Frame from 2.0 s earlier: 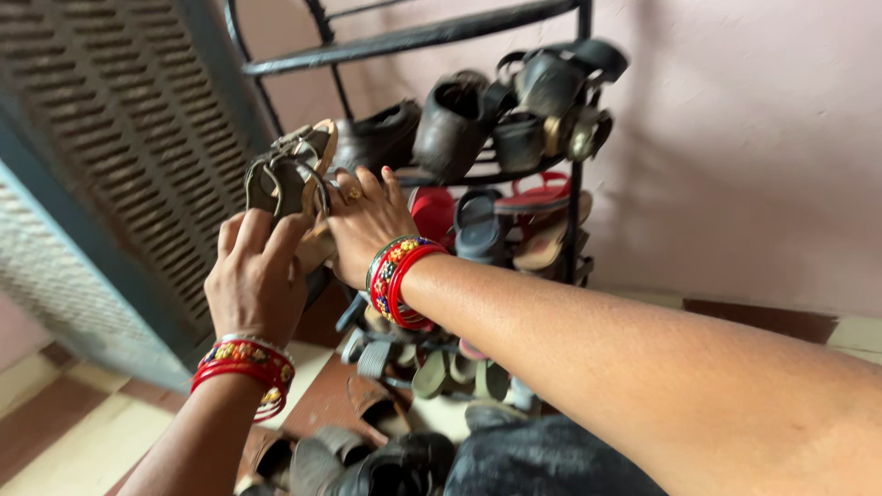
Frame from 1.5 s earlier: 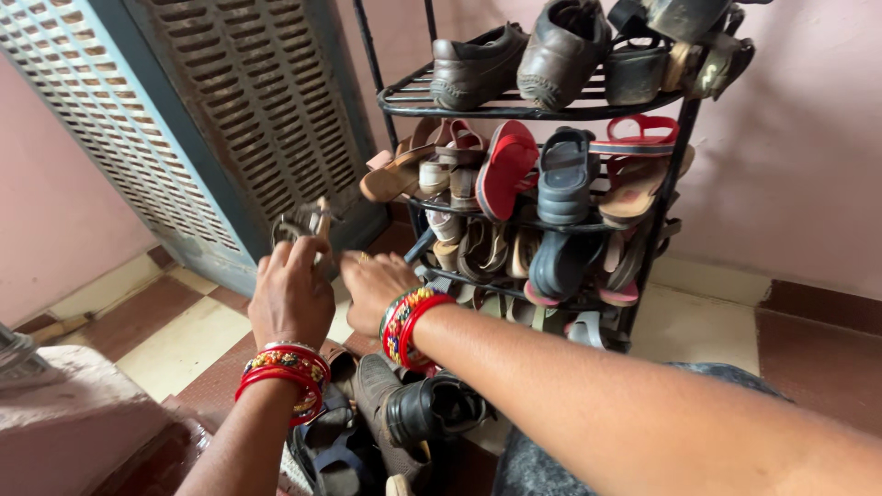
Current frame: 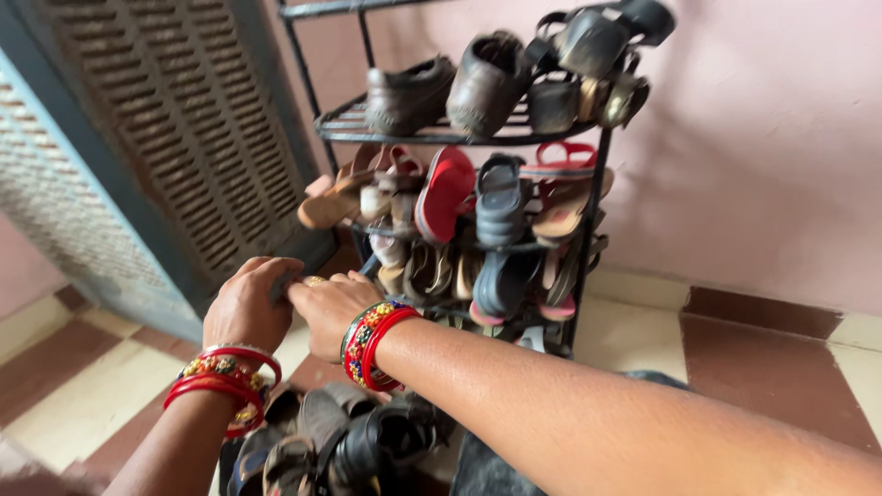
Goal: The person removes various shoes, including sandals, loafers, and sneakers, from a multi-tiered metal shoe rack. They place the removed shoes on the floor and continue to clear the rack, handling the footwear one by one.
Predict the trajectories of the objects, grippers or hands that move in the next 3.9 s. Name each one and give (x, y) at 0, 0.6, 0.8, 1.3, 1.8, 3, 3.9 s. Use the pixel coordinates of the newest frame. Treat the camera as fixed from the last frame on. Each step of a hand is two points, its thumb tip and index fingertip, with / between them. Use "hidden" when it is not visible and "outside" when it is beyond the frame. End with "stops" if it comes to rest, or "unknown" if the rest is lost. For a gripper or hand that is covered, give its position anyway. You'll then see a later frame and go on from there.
left hand: (285, 300)/(297, 265) (397, 166)/(414, 128) (427, 139)/(440, 94) (485, 111)/(491, 37) (495, 118)/(489, 81) (488, 123)/(457, 104) (488, 127)/(458, 108)
right hand: (321, 327)/(299, 301) (410, 203)/(397, 169) (443, 158)/(428, 128) (510, 124)/(513, 62) (509, 153)/(512, 111) (492, 199)/(501, 177) (489, 202)/(504, 153)

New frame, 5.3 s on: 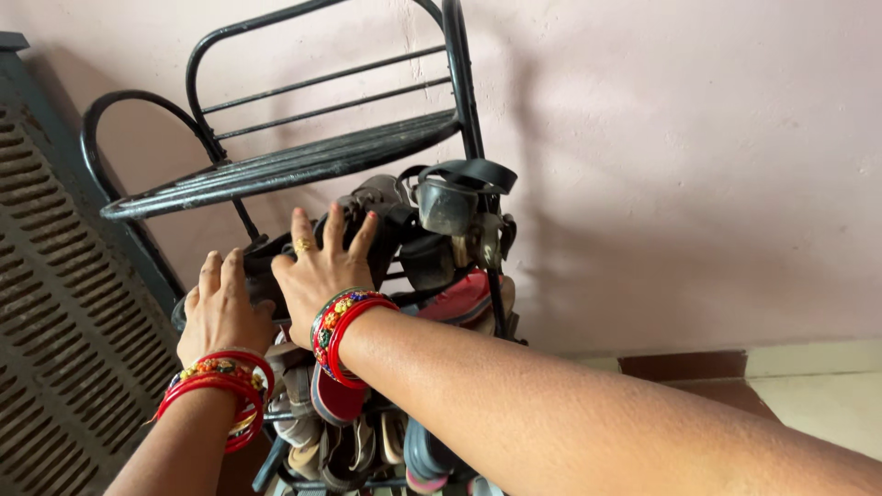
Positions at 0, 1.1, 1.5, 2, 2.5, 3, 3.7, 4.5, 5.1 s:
dark leather lace-up shoe: (256, 270) (264, 263) (228, 266) (129, 324) outside outside outside outside outside
dark leather lace-up shoe: (369, 227) (359, 229) (362, 241) (354, 250) stops
left hand: (270, 310)/(235, 247) (284, 305)/(254, 255) (229, 328)/(173, 277) (157, 394)/(51, 371) outside outside outside outside outside
right hand: (316, 326)/(294, 272) (312, 319)/(306, 277) (319, 308)/(312, 275) (288, 330)/(273, 308) outside outside outside outside outside

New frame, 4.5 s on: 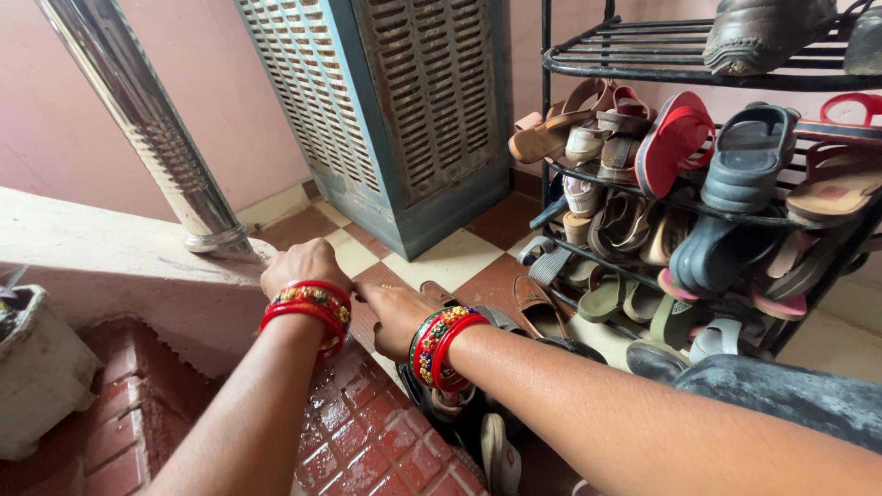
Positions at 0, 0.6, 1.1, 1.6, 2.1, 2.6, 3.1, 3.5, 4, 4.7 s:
dark leather lace-up shoe: (365, 317) (334, 379) stops
black block-heel sandal: outside outside outside outside outside outside outside outside outside (474, 128)
left hand: (349, 289)/(323, 272) (356, 272)/(338, 248) (513, 116)/(505, 120) (715, 34)/outside (811, 76)/outside (857, 36)/outside outside outside (766, 67)/outside (493, 190)/(443, 156)
right hand: (385, 324)/(357, 283) (429, 303)/(397, 261) (528, 165)/(527, 136) (724, 66)/(742, 3) (847, 70)/(856, 39) outside outside outside outside (458, 171)/(464, 142)

